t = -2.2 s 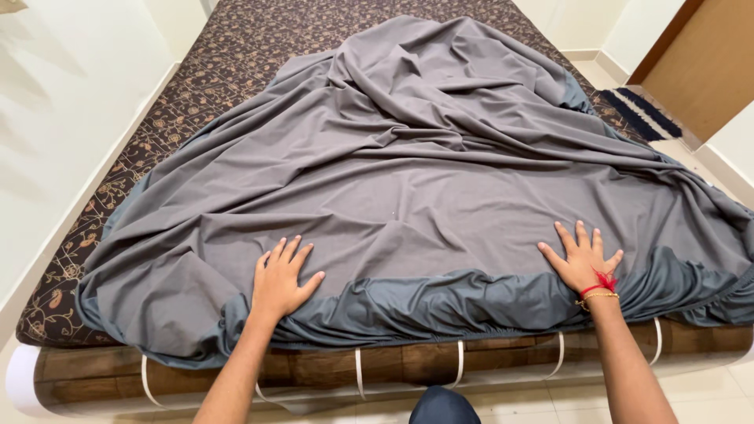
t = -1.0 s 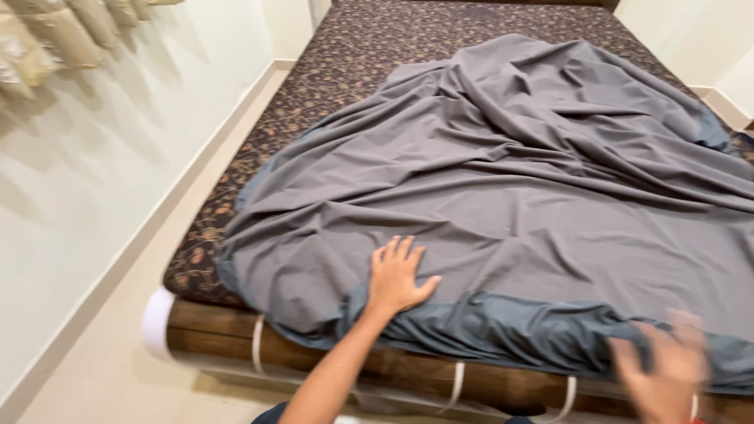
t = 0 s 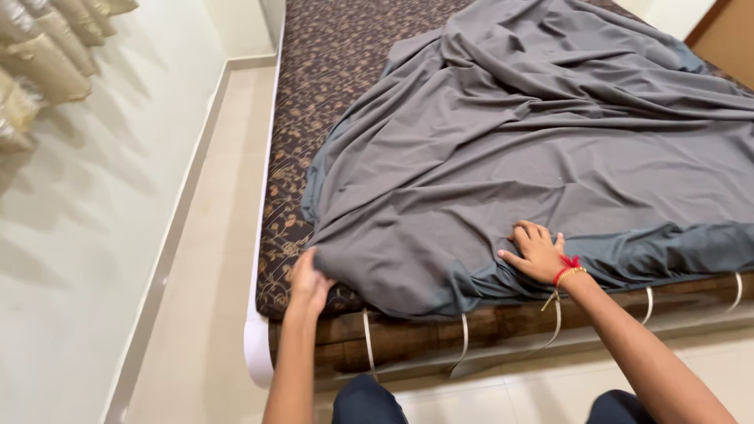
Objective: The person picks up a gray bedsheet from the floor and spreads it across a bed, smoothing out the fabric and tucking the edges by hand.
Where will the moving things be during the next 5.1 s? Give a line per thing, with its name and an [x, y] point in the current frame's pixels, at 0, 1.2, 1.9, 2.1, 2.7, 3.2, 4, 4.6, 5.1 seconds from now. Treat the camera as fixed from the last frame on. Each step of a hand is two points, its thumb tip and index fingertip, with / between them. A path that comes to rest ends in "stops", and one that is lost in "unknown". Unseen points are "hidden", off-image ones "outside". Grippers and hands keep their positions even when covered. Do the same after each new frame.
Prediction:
gray fitted bedsheet: [542, 153] [530, 137] [531, 142] [532, 135] [531, 135] [513, 136] [497, 134] [490, 140] [475, 137]
left hand: [320, 246]/[331, 244] [371, 213]/[370, 205] [438, 278]/[426, 248] [432, 277]/[427, 251] [351, 270]/[352, 264] [343, 263]/[332, 249] [293, 239]/[288, 235] [266, 247]/[268, 259] [262, 264]/[251, 249]
right hand: [504, 252]/[516, 236] [456, 274]/[466, 270] [455, 274]/[458, 271] [456, 273]/[458, 265] [476, 290]/[492, 296] [388, 235]/[383, 211] [412, 190]/[406, 180] [332, 169]/[331, 139] [323, 151]/[316, 138]

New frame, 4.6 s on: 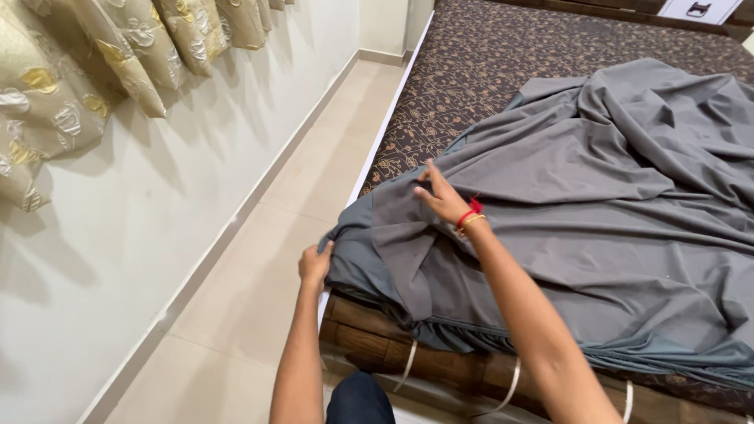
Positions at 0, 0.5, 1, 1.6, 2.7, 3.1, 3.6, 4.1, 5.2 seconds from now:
gray fitted bedsheet: [601, 218] [581, 205] [593, 207] [596, 208] [588, 203] [588, 193] [598, 201] [606, 205] [593, 205]
left hand: [330, 241]/[327, 253] [321, 256]/[316, 239] [332, 256]/[317, 239] [333, 181]/[327, 181] [357, 175]/[354, 182] [397, 164]/[392, 156] [408, 180]/[409, 171] [443, 205]/[426, 187] [346, 156]/[341, 161]
right hand: [420, 191]/[430, 162] [417, 170]/[415, 155] [445, 251]/[455, 213] [463, 271]/[473, 221] [486, 234]/[494, 235] [478, 235]/[488, 228] [487, 221]/[495, 212] [497, 232]/[497, 226] [489, 224]/[493, 221]

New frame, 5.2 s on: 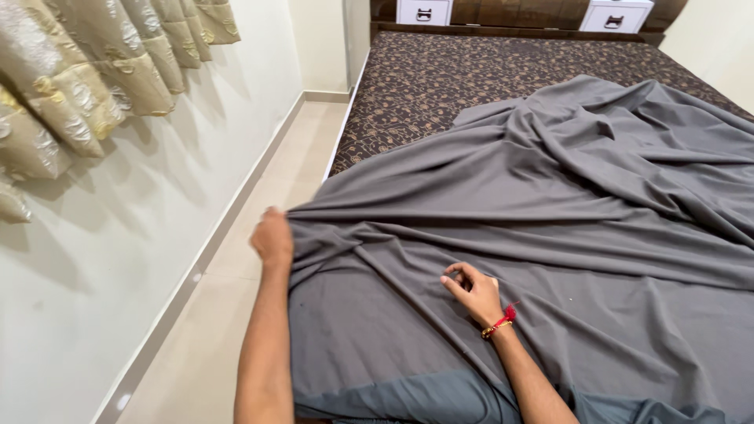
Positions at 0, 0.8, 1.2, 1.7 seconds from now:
gray fitted bedsheet: [554, 241] [558, 259] [564, 263] [571, 259]
left hand: [282, 214]/[277, 219] [371, 281]/[351, 247] [382, 329]/[360, 282] [374, 312]/[366, 270]
right hand: [444, 280]/[449, 275] [437, 297]/[446, 282] [468, 274]/[467, 276] [464, 271]/[466, 274]

